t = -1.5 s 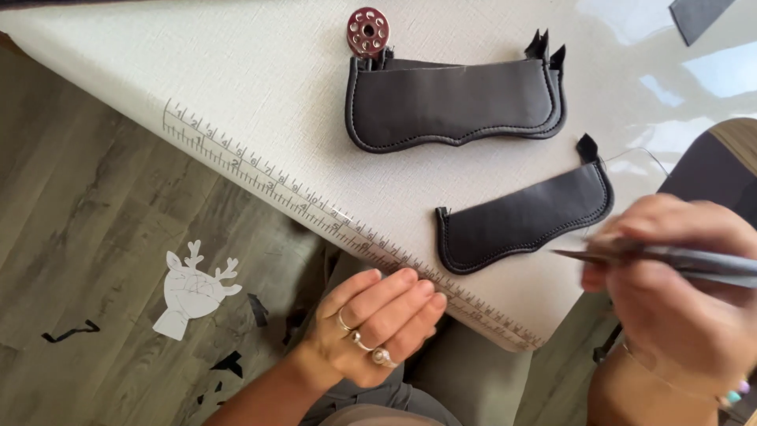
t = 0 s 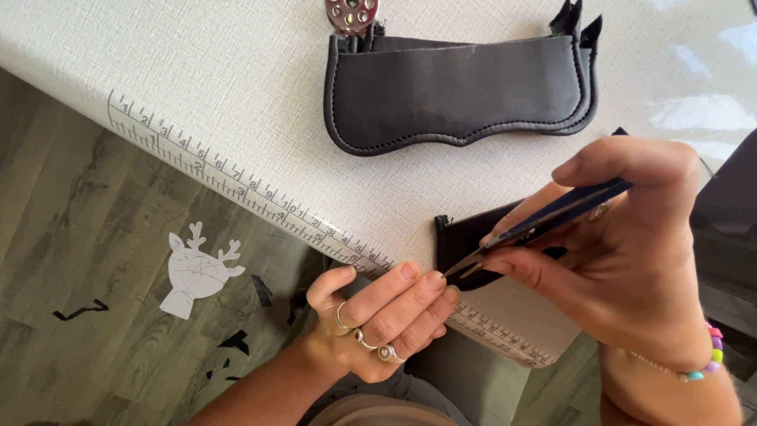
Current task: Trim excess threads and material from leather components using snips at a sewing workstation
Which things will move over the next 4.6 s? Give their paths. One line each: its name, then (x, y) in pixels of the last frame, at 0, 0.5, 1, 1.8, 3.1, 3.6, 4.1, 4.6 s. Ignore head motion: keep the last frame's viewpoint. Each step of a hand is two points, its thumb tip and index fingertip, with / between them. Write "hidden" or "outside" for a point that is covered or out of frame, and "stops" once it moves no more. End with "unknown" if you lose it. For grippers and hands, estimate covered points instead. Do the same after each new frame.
blue-handled thread snips: (538, 225) (542, 226) (549, 227) (543, 242) (546, 234) (540, 243) (540, 237) (538, 234)
left hand: (440, 330)/(456, 296) (439, 330)/(455, 295) (441, 328)/(455, 293) (443, 316)/(455, 292) (447, 299)/(452, 295) (445, 299)/(449, 297) (442, 318)/(450, 293) (440, 320)/(450, 292)
right hand: (499, 262)/(591, 179) (503, 259)/(596, 178) (507, 262)/(604, 186) (503, 269)/(608, 209) (510, 264)/(610, 200) (503, 269)/(604, 210) (506, 263)/(601, 204) (502, 264)/(592, 201)

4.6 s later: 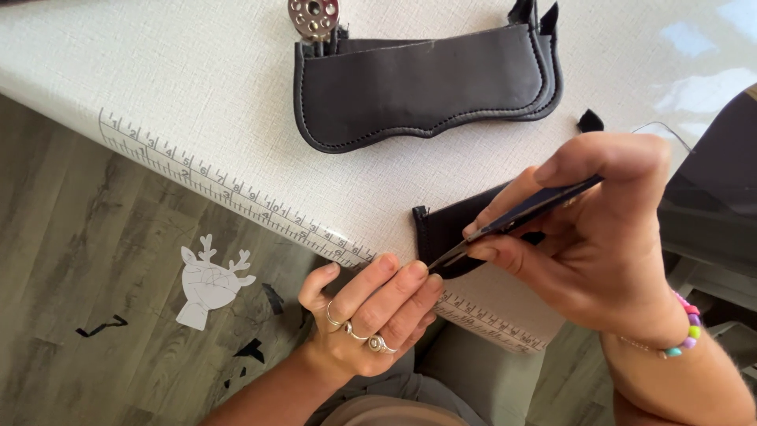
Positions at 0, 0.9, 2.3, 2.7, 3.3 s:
blue-handled thread snips: (516, 218) (693, 216) (697, 418) outside outside
left hand: (430, 310)/(439, 282) (429, 295)/(429, 293) unknown
right hand: (485, 250)/(564, 181) (724, 251)/(755, 199) outside unknown

